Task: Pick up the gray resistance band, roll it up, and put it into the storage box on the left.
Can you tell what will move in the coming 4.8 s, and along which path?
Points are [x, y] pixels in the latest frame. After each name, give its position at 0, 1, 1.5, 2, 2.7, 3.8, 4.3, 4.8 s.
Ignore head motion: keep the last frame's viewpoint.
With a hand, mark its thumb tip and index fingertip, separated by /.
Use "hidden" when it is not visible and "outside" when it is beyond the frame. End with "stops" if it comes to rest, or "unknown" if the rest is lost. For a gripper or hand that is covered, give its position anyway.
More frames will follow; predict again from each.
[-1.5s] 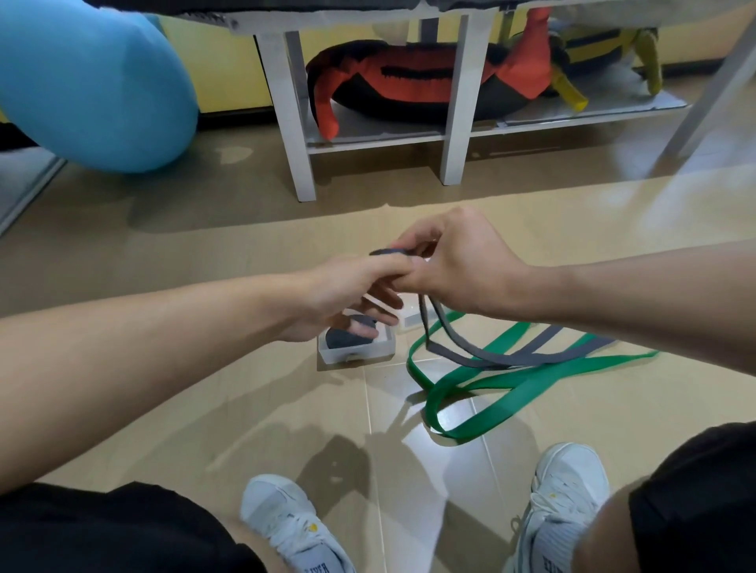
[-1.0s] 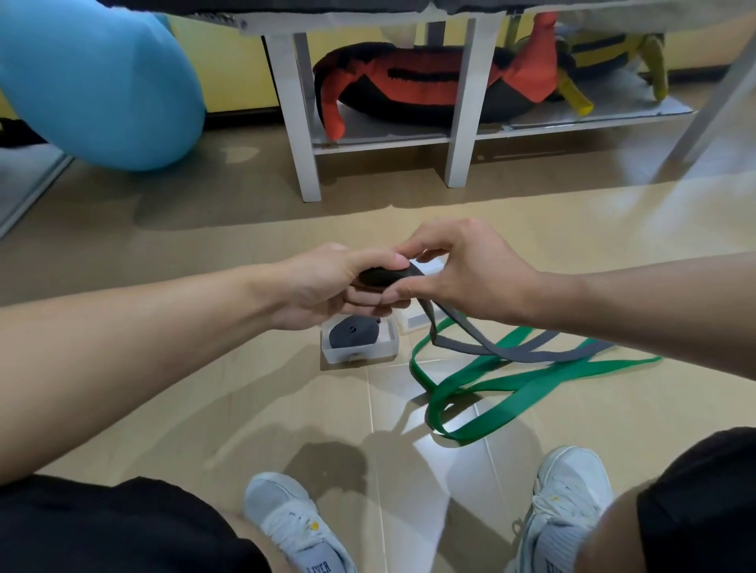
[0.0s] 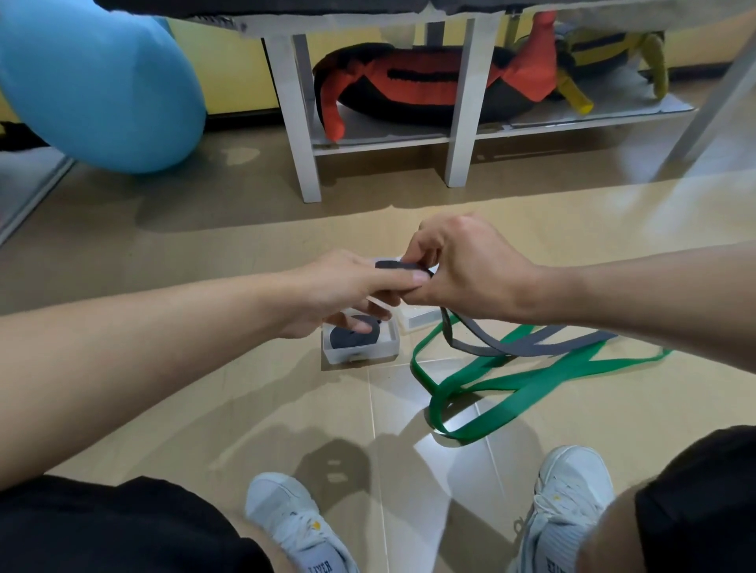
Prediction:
gray resistance band: [403, 268] [410, 295] [410, 272] [411, 254] [393, 253] [394, 268] [406, 258] [404, 256]
left hand: [428, 273]/[412, 292] [430, 287]/[416, 302] [428, 285]/[426, 292] [414, 256]/[415, 268] [401, 238]/[418, 261] [442, 271]/[417, 292] [415, 241]/[420, 267] [411, 235]/[421, 271]
right hand: [391, 293]/[399, 279] [391, 303]/[401, 287] [393, 290]/[393, 274] [395, 276]/[399, 258] [393, 268]/[390, 247] [394, 295]/[394, 275] [397, 268]/[401, 256] [387, 269]/[395, 254]

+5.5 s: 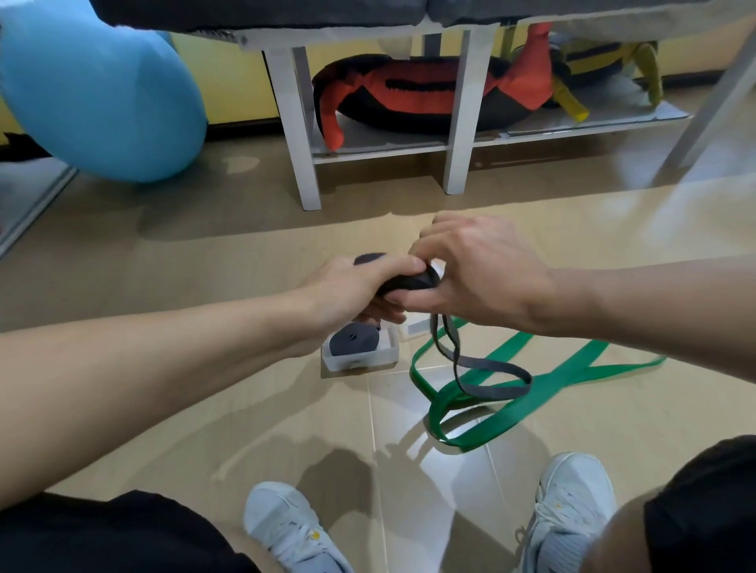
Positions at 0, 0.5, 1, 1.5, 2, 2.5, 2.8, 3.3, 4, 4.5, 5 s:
gray resistance band: [404, 276] [398, 259] [402, 261] [392, 252] [395, 265] [400, 271] [393, 257] [398, 272] [398, 279] [402, 267] [403, 282]
left hand: [423, 262]/[412, 288] [429, 266]/[421, 290] [412, 246]/[419, 269] [398, 224]/[407, 247] [410, 238]/[411, 261] [415, 243]/[408, 270] [404, 230]/[417, 263] [423, 263]/[417, 279] [422, 264]/[418, 278] [412, 246]/[411, 250] [398, 303]/[395, 283]
right hand: [387, 289]/[408, 280] [396, 274]/[400, 269] [396, 287]/[404, 266] [395, 273]/[397, 255] [388, 279]/[397, 262] [400, 288]/[412, 268] [389, 272]/[404, 261] [394, 282]/[406, 278] [391, 292]/[399, 277] [398, 279]/[413, 275] [393, 302]/[407, 282]

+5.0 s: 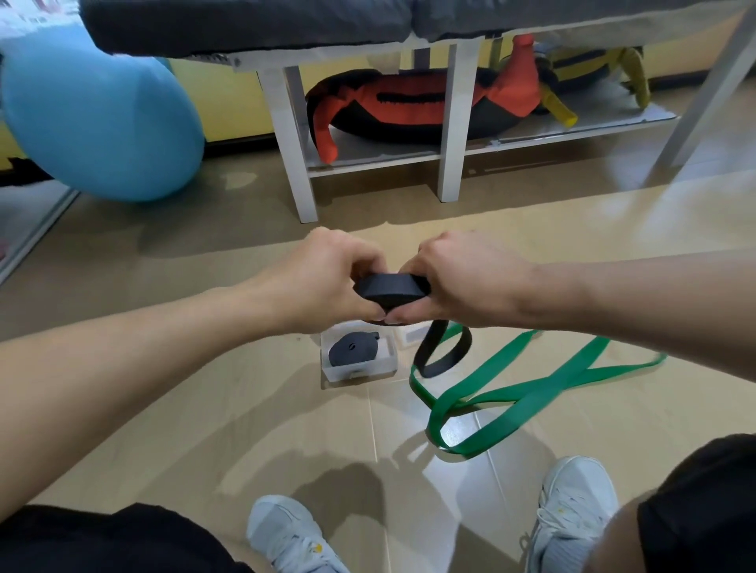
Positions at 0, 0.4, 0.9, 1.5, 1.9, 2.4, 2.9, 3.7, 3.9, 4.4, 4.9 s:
gray resistance band: [392, 293] [374, 266] [392, 315] [382, 307] [388, 331] [386, 296] [403, 340] [397, 327] [398, 319] [362, 315] [353, 338]
left hand: [388, 313]/[384, 294] [359, 290]/[351, 266] [394, 325]/[387, 296] [362, 314]/[351, 302] [397, 336]/[385, 323] [376, 300]/[387, 290] [396, 319]/[386, 317] [383, 301]/[380, 317] [407, 351]/[392, 286] [361, 344]/[355, 307] [350, 363]/[346, 334]
right hand: [383, 313]/[396, 292] [401, 261]/[388, 234] [398, 314]/[391, 302] [408, 306]/[417, 278] [397, 321]/[391, 300] [417, 282]/[423, 262] [406, 325]/[399, 299] [399, 320]/[392, 282] [396, 306]/[394, 291] [360, 316]/[361, 303] [363, 358]/[353, 323]

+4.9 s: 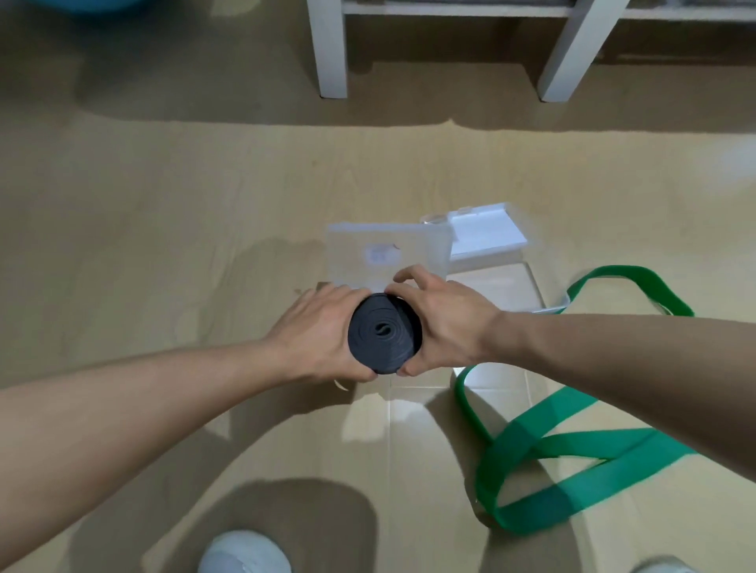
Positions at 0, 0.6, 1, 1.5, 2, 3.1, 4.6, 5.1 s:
gray resistance band: [384, 332] [385, 325] [380, 319] [382, 321] [382, 318] [387, 331] [405, 322] [410, 321]
clear storage box with small label: [387, 278] [387, 278] [387, 278] [387, 278] [382, 280] [376, 288] [383, 292] [384, 295]
left hand: [375, 377]/[374, 319] [374, 368]/[368, 301] [373, 363]/[371, 291] [377, 365]/[371, 294] [381, 360]/[372, 289] [390, 373]/[376, 297] [401, 351]/[378, 300] [404, 355]/[377, 302]
right hand: [398, 375]/[387, 302] [390, 366]/[389, 298] [388, 361]/[383, 292] [388, 362]/[381, 289] [391, 358]/[382, 289] [396, 371]/[386, 308] [418, 344]/[431, 334] [432, 349]/[423, 343]

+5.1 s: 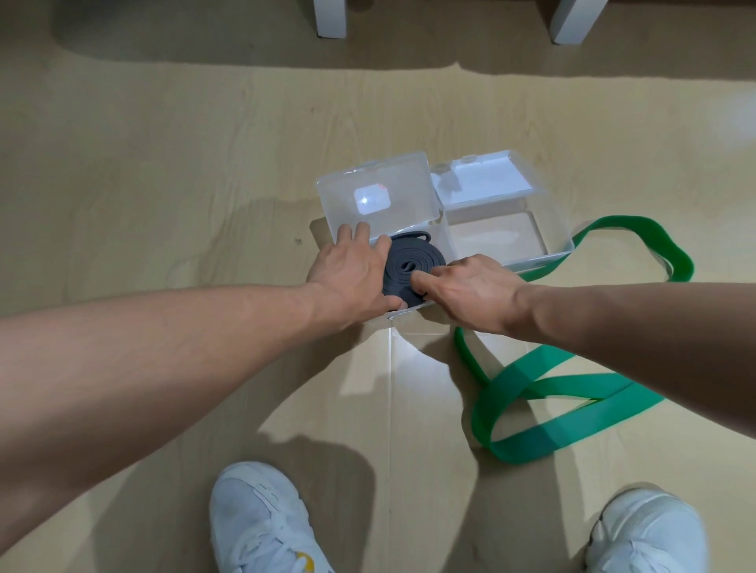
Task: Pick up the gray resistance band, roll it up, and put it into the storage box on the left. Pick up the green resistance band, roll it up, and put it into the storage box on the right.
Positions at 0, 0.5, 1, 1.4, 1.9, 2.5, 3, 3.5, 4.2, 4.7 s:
gray resistance band: [411, 268] [401, 270] [405, 268] [398, 267] [416, 271] [425, 254] [405, 285] stops
green resistance band: [565, 386] [565, 386] [565, 386] [565, 386] [565, 386] [606, 351] [628, 389] outside hidden hidden
clear storage box with small label: [387, 233] [394, 230] [397, 230] [396, 230] [433, 249] [449, 233] hidden hidden hidden hidden
left hand: [405, 300]/[378, 249] [393, 300]/[385, 235] [370, 237]/[347, 182] [369, 191]/[345, 152] [416, 280]/[396, 241] [406, 308]/[403, 307] [550, 404]/[562, 333] outside outside/[638, 493] [676, 562]/[616, 395]
right hand: [433, 293]/[424, 287] [425, 293]/[419, 295] [438, 242]/[427, 244] [403, 297]/[393, 244] [447, 347]/[440, 346] [534, 401]/[510, 359] [597, 385]/[607, 395] outside/[742, 293] unknown

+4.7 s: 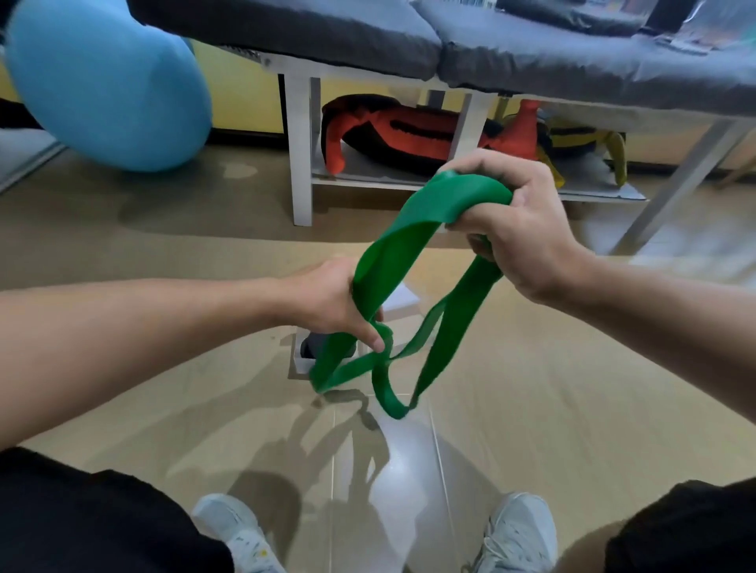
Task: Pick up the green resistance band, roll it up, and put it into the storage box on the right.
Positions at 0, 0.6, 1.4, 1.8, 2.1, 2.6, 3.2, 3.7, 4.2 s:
green resistance band: [413, 230] [425, 307] [408, 374] [394, 361] [392, 359] [394, 379] [358, 380] [368, 370] [377, 363]
left hand: [392, 349]/[382, 317] [327, 378]/[313, 362] [382, 392]/[384, 350] [350, 414]/[356, 368] [334, 395]/[336, 388] [330, 395]/[336, 391] [321, 381]/[334, 372] [325, 389]/[343, 374] [338, 361]/[335, 370]
right hand: [445, 220]/[435, 196] [584, 238]/[583, 235] [390, 406]/[382, 354] [409, 388]/[412, 377] [418, 410]/[423, 389] [423, 388]/[417, 393] [388, 402]/[367, 327] [378, 399]/[376, 375] [388, 385]/[376, 371]

